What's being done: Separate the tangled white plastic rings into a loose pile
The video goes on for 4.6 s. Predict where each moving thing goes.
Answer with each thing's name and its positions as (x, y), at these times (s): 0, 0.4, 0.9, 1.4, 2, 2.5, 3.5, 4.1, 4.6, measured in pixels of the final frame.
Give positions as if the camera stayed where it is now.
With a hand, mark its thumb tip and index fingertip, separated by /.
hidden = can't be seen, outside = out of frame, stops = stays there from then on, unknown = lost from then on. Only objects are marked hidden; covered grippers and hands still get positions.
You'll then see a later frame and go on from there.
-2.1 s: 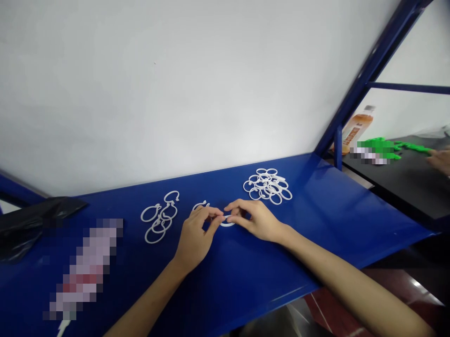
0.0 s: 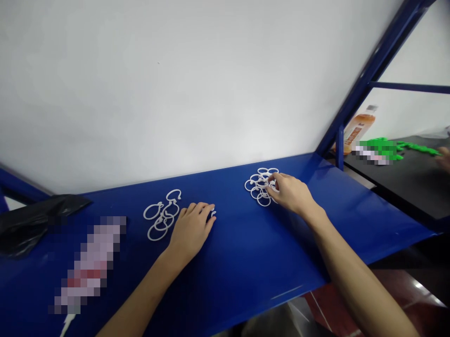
white plastic ring: (209, 214) (217, 217) (221, 225) (233, 232) (234, 233) (275, 178) hidden hidden hidden
white plastic ring: (174, 196) (174, 196) (174, 196) (174, 196) (174, 196) (174, 196) (218, 210) (223, 220) (233, 227)
left hand: (212, 215)/(215, 206) (221, 220)/(224, 217) (226, 218)/(218, 220) (228, 219)/(225, 220) (228, 220)/(223, 227) (198, 204)/(185, 198) (221, 220)/(225, 210) (224, 217)/(224, 215) (227, 219)/(220, 218)
right hand: (267, 186)/(269, 182) (247, 197)/(245, 194) (225, 234)/(225, 221) (229, 223)/(226, 227) (229, 226)/(229, 230) (271, 174)/(267, 173) (236, 210)/(234, 209) (231, 227)/(226, 213) (231, 218)/(227, 218)

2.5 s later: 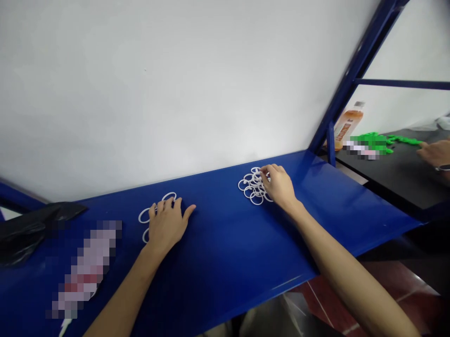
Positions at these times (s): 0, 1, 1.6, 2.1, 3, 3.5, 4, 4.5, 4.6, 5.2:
white plastic ring: (169, 198) (211, 211) (214, 220) (225, 226) (224, 236) (263, 174) (267, 174) hidden hidden hidden
white plastic ring: (166, 213) (166, 213) (166, 213) (166, 213) (166, 213) hidden hidden hidden hidden (221, 218)
white plastic ring: (158, 225) (158, 225) (158, 225) (158, 225) (158, 225) hidden hidden hidden hidden (216, 225)
white plastic ring: (150, 236) (150, 236) (150, 236) (150, 236) (150, 236) (150, 236) (152, 235) (159, 235) (164, 233) (179, 228)
left hand: (192, 205)/(180, 200) (215, 220)/(219, 210) (217, 217)/(216, 215) (219, 219)/(212, 219) (219, 223)/(216, 231) (186, 200)/(176, 196) (196, 212)/(199, 203) (195, 211)/(198, 211) (202, 210)/(204, 209) (218, 219)/(217, 213)
right hand: (262, 173)/(259, 172) (229, 209)/(227, 209) (224, 227)/(220, 213) (223, 217)/(220, 218) (223, 229)/(223, 234) (260, 172)/(255, 172) (266, 173)/(263, 170) (245, 184)/(243, 180) (230, 206)/(228, 196) (224, 214)/(220, 214)

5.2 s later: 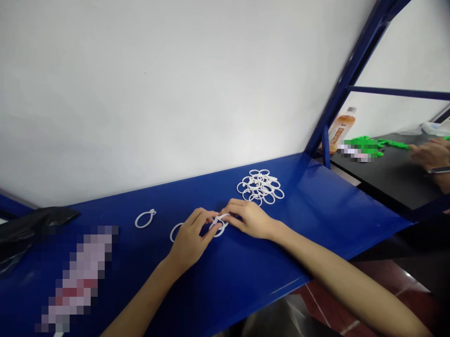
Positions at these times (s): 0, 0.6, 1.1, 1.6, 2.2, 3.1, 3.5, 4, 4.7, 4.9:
white plastic ring: (221, 221) (225, 220) (226, 218) (230, 222) (226, 229) (264, 183) (264, 182) hidden hidden hidden
white plastic ring: (217, 228) (220, 223) (218, 225) (203, 226) (209, 224) (206, 224) (205, 223) (209, 219) (216, 226) (219, 224)
left hand: (217, 222)/(217, 217) (220, 228)/(219, 212) (221, 231)/(220, 211) (216, 222)/(213, 215) (213, 220)/(217, 221) (214, 223)/(209, 210) (213, 222)/(206, 214) (211, 219)/(213, 214) (219, 223)/(210, 228) (218, 222)/(213, 228)
right hand: (224, 218)/(220, 218) (225, 216)/(220, 216) (225, 216)/(220, 214) (226, 216)/(223, 217) (222, 222)/(220, 225) (262, 182)/(260, 184) (263, 179)/(262, 182) (229, 211)/(228, 208) (221, 230)/(221, 227) (224, 217)/(221, 218)

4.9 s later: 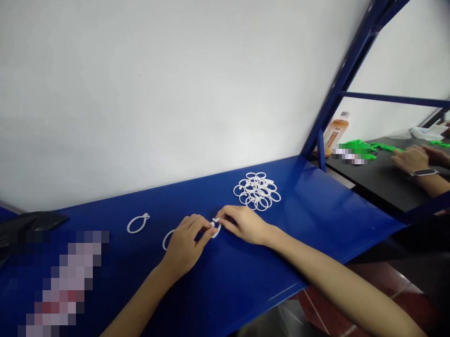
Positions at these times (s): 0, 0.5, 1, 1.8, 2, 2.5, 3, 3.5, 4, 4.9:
white plastic ring: (214, 228) (218, 239) (222, 231) (261, 186) (261, 186) hidden hidden hidden hidden hidden
white plastic ring: (171, 240) (171, 240) (171, 240) (200, 223) (197, 221) (199, 227) (208, 223) (209, 227) (216, 226) (219, 233)
left hand: (214, 226)/(209, 233) (211, 224)/(208, 235) (215, 227)/(210, 227) (213, 229)/(215, 225) (210, 226)/(209, 220) (204, 224)/(204, 217) (207, 215)/(203, 224) (211, 220)/(213, 216) (216, 232)/(217, 216) (223, 241)/(218, 230)
right hand: (220, 221)/(217, 222) (218, 232)/(214, 232) (220, 225)/(218, 225) (261, 185)/(260, 184) (262, 187)/(261, 186) (256, 185)/(253, 183) (220, 228)/(216, 222) (219, 226)/(216, 222) (218, 225)/(217, 220) (219, 229)/(220, 234)

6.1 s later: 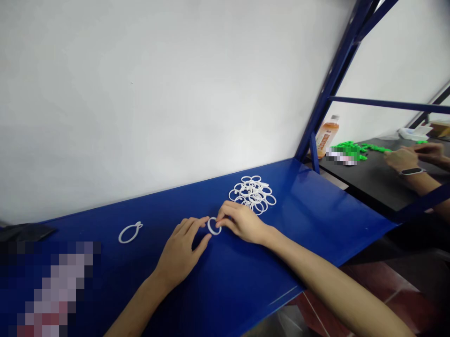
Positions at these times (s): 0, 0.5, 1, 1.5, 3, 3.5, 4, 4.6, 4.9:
white plastic ring: (214, 226) (255, 183) (255, 185) hidden hidden hidden hidden hidden hidden
white plastic ring: (129, 233) (129, 233) (196, 224) (190, 225) (209, 232) (205, 232) stops
left hand: (207, 233)/(209, 220) (175, 220)/(157, 214) (212, 240)/(217, 228) (192, 227)/(199, 213) (212, 240)/(211, 222) (212, 238)/(210, 222) (209, 235)/(206, 218) (212, 238)/(209, 222) (212, 238)/(211, 221)
right hand: (217, 223)/(218, 224) (256, 177)/(258, 181) (252, 181)/(253, 184) (246, 183)/(246, 185) (213, 238)/(206, 225) (209, 234)/(214, 228) (212, 228)/(213, 222) (215, 229)/(212, 224) (216, 228)/(215, 227)

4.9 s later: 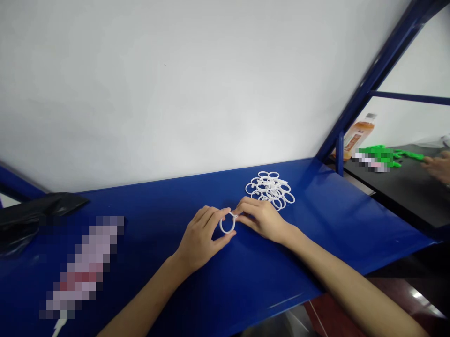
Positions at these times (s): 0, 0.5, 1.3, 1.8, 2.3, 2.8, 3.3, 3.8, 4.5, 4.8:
white plastic ring: (227, 222) (229, 224) (224, 221) (223, 224) (237, 199) (260, 188) hidden hidden hidden hidden
left hand: (231, 228)/(231, 211) (233, 230)/(231, 214) (227, 227)/(227, 215) (226, 227)/(226, 219) (229, 225)/(227, 201) unknown
right hand: (236, 218)/(233, 217) (237, 215)/(237, 219) (234, 220)/(232, 218) (233, 221)/(230, 219) (247, 198)/(244, 199) (261, 189)/(259, 186) (235, 225)/(232, 219) (249, 194)/(247, 189) (255, 189)/(260, 174) (248, 196)/(257, 179)

